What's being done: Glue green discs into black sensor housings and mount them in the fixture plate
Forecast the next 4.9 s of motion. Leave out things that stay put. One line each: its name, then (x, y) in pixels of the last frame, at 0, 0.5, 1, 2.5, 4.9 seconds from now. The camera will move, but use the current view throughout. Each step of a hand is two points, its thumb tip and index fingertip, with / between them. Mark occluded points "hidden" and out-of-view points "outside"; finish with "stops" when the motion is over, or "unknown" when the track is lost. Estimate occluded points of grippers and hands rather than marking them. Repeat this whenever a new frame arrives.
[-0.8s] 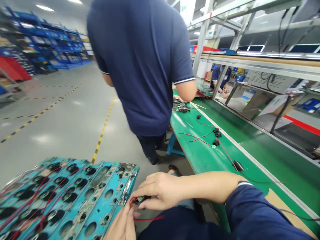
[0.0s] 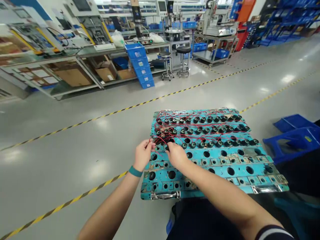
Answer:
left hand: (154, 141)/(153, 141) (156, 133)/(158, 135) (151, 136)/(154, 136) (160, 138)/(159, 140) unknown
right hand: (168, 151)/(168, 148) (166, 150)/(166, 146) (166, 149)/(165, 147) (238, 199)/(231, 193) unknown

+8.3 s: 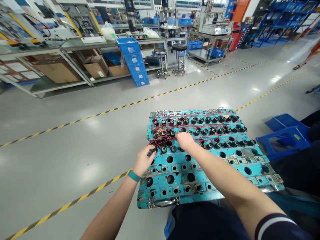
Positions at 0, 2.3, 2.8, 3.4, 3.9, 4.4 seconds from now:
black sensor housing with red wire: hidden hidden hidden outside (284, 192) (259, 156)

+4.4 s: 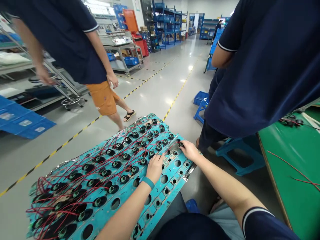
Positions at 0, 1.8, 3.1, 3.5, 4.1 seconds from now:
black sensor housing with red wire: hidden outside (200, 219) (180, 227) (173, 192)
right hand: (180, 147)/(179, 143) outside (199, 230)/(197, 223) outside/(172, 235) (172, 199)/(166, 189)

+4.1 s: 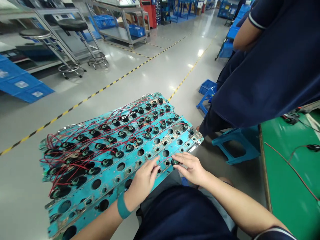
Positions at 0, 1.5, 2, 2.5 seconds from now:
black sensor housing with red wire: (313, 147) (313, 147) (307, 150) (228, 191)
right hand: (176, 165)/(171, 157) (287, 139)/(289, 137) (303, 152)/(305, 152) (228, 202)/(223, 190)

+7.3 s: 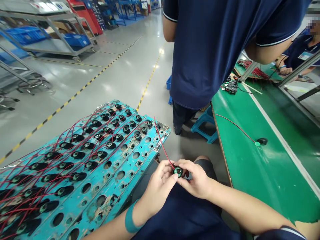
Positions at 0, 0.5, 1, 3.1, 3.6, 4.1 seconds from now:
black sensor housing with red wire: (179, 172) (176, 174) (148, 179) hidden hidden hidden
bunch of wired black sensor housings: hidden hidden hidden (228, 81) (239, 99) (262, 138)
left hand: (177, 174)/(176, 166) (179, 173)/(176, 168) (131, 181)/(135, 170) unknown
right hand: (177, 181)/(179, 167) (174, 181)/(174, 171) (147, 189)/(144, 183) (222, 82)/(224, 81) (229, 95)/(229, 96) (245, 133)/(245, 131)

